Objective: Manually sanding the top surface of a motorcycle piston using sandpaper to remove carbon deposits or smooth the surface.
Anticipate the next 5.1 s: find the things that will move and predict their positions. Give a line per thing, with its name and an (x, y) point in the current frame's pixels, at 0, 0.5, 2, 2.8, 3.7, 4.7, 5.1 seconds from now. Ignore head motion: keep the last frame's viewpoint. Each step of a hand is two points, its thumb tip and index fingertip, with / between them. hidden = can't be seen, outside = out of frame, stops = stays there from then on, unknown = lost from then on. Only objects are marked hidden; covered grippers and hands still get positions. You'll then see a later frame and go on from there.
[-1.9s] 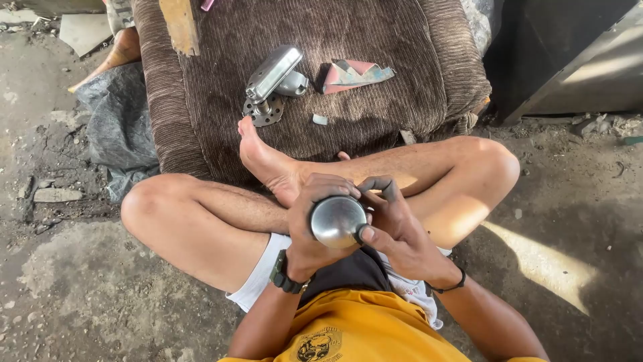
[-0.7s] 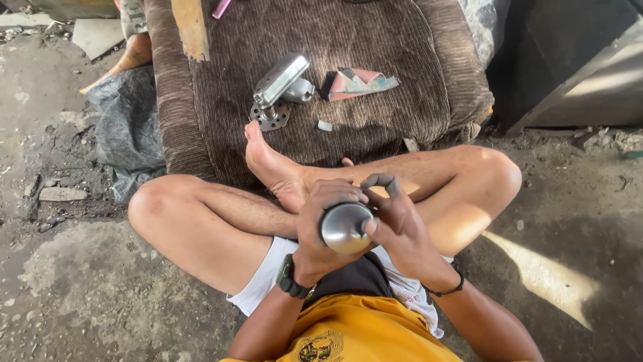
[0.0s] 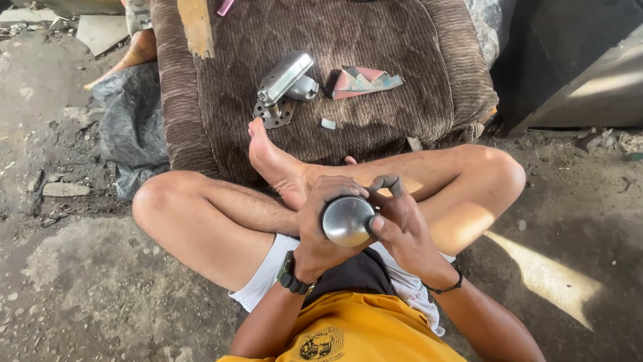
round silver metal piston: (348, 221) (371, 235) (369, 236) (358, 229) stops
left hand: (386, 217)/(357, 195) (394, 216)/(386, 202) (387, 245)/(382, 210) (383, 235)/(366, 198) (377, 246)/(367, 206) (379, 239)/(364, 203) (376, 226)/(365, 202)
right hand: (373, 213)/(366, 181) (381, 214)/(375, 189) (371, 231)/(383, 224) (358, 269)/(363, 210) (362, 285)/(354, 236) (363, 281)/(354, 228) (367, 285)/(361, 224)

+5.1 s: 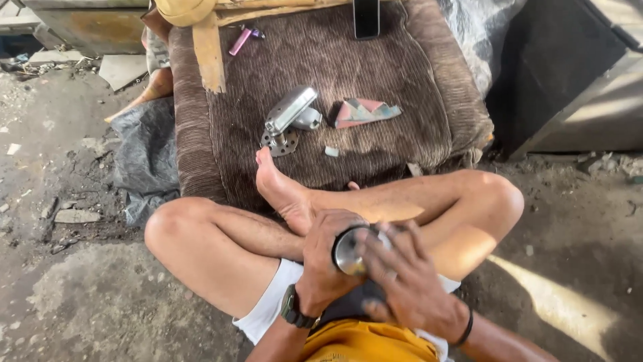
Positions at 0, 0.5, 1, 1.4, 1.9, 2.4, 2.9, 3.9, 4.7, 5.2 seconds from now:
left hand: (373, 245)/(361, 222) (377, 249)/(363, 221) (381, 253)/(360, 223) (379, 248)/(361, 221) (372, 246)/(360, 222) (374, 248)/(356, 220) (371, 243)/(357, 216) (370, 242)/(357, 217) (363, 236)/(349, 223) (368, 246)/(350, 218)
right hand: (365, 304)/(358, 243) (361, 300)/(351, 256) (370, 280)/(358, 242) (374, 273)/(364, 235) (364, 295)/(349, 262) (370, 270)/(355, 238) (359, 290)/(344, 254) (366, 279)/(348, 248) (367, 277)/(352, 245) (348, 294)/(332, 268)

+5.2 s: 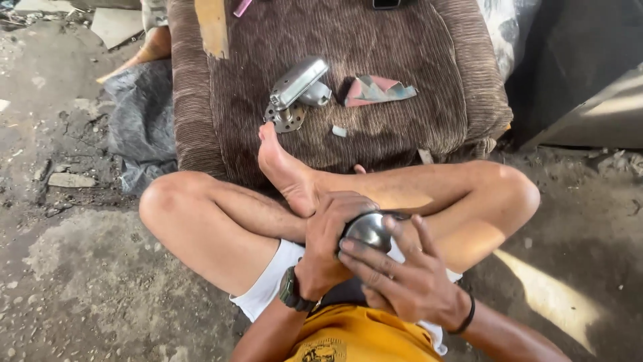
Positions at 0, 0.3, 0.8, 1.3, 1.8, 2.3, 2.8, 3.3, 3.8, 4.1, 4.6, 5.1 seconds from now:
round silver metal piston: (367, 235) (362, 240) (370, 233) (364, 236) (353, 237) (360, 236) (365, 244) (364, 248) (362, 246) (356, 246) stops
left hand: (386, 235)/(370, 205) (379, 233)/(366, 205) (381, 228)/(371, 203) (372, 227)/(365, 206) (380, 233)/(358, 206) (386, 240)/(368, 206) (394, 253)/(380, 213) (393, 262)/(380, 218) (391, 260)/(378, 214) (384, 259)/(371, 216) stops
right hand: (361, 284)/(345, 256) (377, 263)/(361, 224) (371, 278)/(356, 244) (373, 268)/(355, 244) (380, 264)/(366, 228) (382, 269)/(370, 228) (395, 268)/(377, 229) (392, 276)/(376, 236) (391, 277)/(378, 236) stops

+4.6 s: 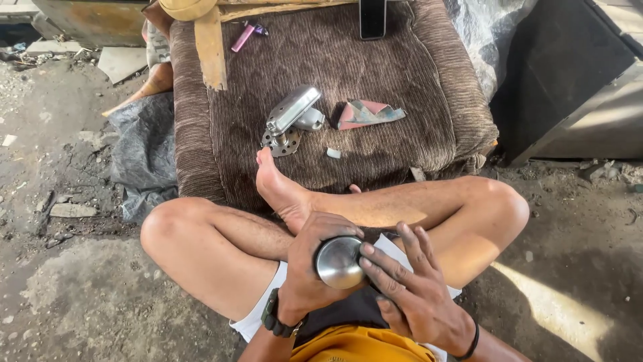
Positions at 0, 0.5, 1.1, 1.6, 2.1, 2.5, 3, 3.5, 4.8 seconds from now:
round silver metal piston: (341, 262) (338, 263) (351, 271) (349, 270) (354, 274) (351, 270) (354, 257) (355, 253) (341, 259)
left hand: (369, 274)/(353, 233) (367, 271)/(350, 233) (376, 282)/(362, 241) (376, 282)/(363, 240) (379, 286)/(369, 245) (376, 283)/(366, 241) (373, 257)/(358, 223) (369, 248)/(355, 223) (366, 255)/(350, 227)
right hand: (380, 296)/(363, 260) (379, 295)/(363, 257) (382, 291)/(363, 252) (380, 293)/(362, 254) (379, 296)/(359, 260) (378, 295)/(361, 258) (365, 296)/(353, 254) (363, 287)/(349, 251) (367, 290)/(355, 249)

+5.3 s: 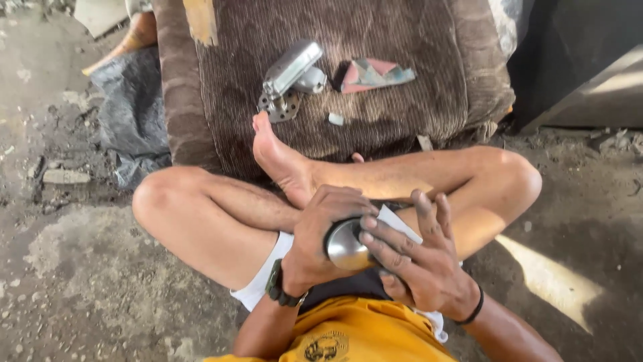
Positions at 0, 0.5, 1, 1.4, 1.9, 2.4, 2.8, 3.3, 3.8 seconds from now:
round silver metal piston: (351, 244) (344, 241) (350, 245) (345, 237) (338, 230) (340, 226) (332, 216) (313, 202) (304, 183)
small dark worn sandpaper scrap: hidden hidden hidden (368, 236) (366, 232) (368, 226) (376, 153) hidden hidden
left hand: (381, 250)/(366, 211) (375, 248)/(361, 207) (378, 255)/(366, 213) (372, 246)/(357, 205) (367, 240)/(348, 199) (370, 244)/(351, 198) (361, 217)/(344, 191) (340, 202)/(317, 178) (339, 182)/(304, 159)
right hand: (381, 272)/(364, 233) (380, 274)/(365, 233) (381, 275)/(364, 234) (383, 278)/(370, 237) (382, 272)/(367, 234) (372, 248)/(367, 230) (374, 149)/(368, 147) (356, 121)/(360, 116) (342, 134)/(343, 127)

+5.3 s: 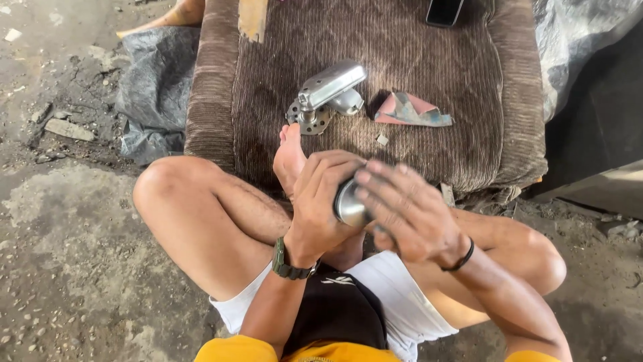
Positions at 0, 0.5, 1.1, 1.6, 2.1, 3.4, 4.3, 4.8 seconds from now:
round silver metal piston: (356, 203) (357, 204) (357, 211) (365, 212) (361, 208) (351, 209) stops
small pale gray sandpaper piece: hidden hidden hidden hidden hidden (366, 223) (356, 235) hidden
left hand: (374, 187)/(364, 164) (371, 189)/(368, 169) (373, 195)/(367, 174) (379, 206)/(377, 182) (381, 201)/(376, 179) (381, 225)/(370, 184) (385, 235)/(371, 187) (383, 228)/(371, 184)
right hand: (375, 226)/(355, 191) (369, 238)/(352, 205) (379, 237)/(353, 205) (379, 249)/(348, 221) (372, 257)/(344, 231) (378, 257)/(356, 232) (375, 270)/(350, 246) (376, 259)/(352, 237)

